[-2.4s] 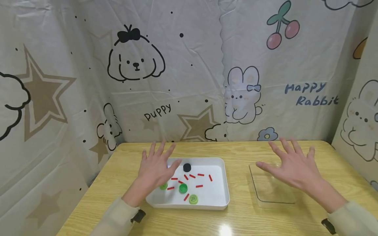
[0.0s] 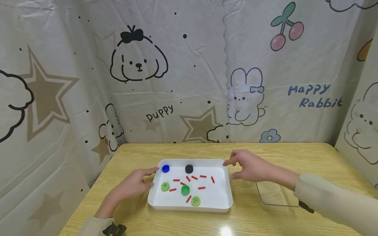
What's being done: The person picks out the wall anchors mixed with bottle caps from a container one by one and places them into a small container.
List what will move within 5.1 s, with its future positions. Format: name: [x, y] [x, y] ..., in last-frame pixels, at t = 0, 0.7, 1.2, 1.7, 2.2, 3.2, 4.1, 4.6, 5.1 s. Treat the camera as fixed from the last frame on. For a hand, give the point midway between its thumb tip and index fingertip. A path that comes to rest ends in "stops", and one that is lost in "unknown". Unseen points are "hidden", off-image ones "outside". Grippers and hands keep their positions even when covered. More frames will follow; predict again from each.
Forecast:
red wall anchor: [213, 180] [213, 180] [213, 180] [213, 179] [212, 180] [208, 183] [208, 177] [219, 168] [242, 164]
right hand: [226, 171] [214, 176] [213, 178] [212, 178] [211, 179] [207, 181] [208, 176] [218, 168] [239, 164]

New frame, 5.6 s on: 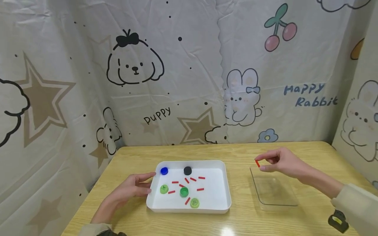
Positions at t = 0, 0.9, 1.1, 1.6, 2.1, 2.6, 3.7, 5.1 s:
red wall anchor: [258, 163] [261, 171] [261, 172] [259, 173] [256, 180] [256, 180] [256, 180] hidden
right hand: [255, 163] [258, 170] [258, 171] [256, 172] [255, 171] [239, 168] [208, 171] [202, 176]

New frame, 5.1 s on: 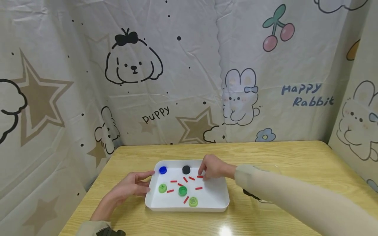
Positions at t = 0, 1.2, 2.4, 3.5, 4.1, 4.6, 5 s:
red wall anchor: [200, 177] [200, 179] [200, 181] [199, 180] [209, 176] [223, 171] [236, 170]
right hand: [201, 175] [202, 176] [202, 178] [202, 177] [212, 174] [225, 170] [237, 169]

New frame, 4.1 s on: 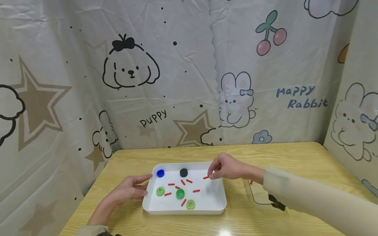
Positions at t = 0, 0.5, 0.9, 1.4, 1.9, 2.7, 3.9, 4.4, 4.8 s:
red wall anchor: [206, 178] [219, 173] [232, 171] [247, 172] [257, 175] [258, 175] [258, 179] stops
right hand: [209, 176] [222, 172] [233, 170] [248, 171] [258, 174] [259, 175] [256, 172] [240, 173] [229, 174]

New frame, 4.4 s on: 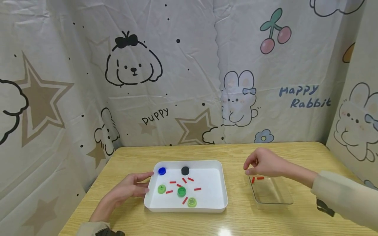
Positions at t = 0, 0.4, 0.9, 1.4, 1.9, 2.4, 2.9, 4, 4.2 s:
right hand: [242, 172] [231, 173] [218, 175] [212, 178] [205, 180] [202, 184] stops

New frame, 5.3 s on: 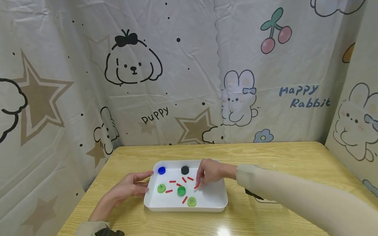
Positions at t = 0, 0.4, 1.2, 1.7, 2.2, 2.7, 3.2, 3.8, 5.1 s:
red wall anchor: [197, 186] [199, 181] [210, 177] [224, 175] [239, 172] [253, 172] [262, 174] [266, 175] [266, 180]
right hand: [199, 183] [201, 178] [211, 175] [226, 174] [241, 171] [254, 171] [263, 173] [266, 174] [264, 172]

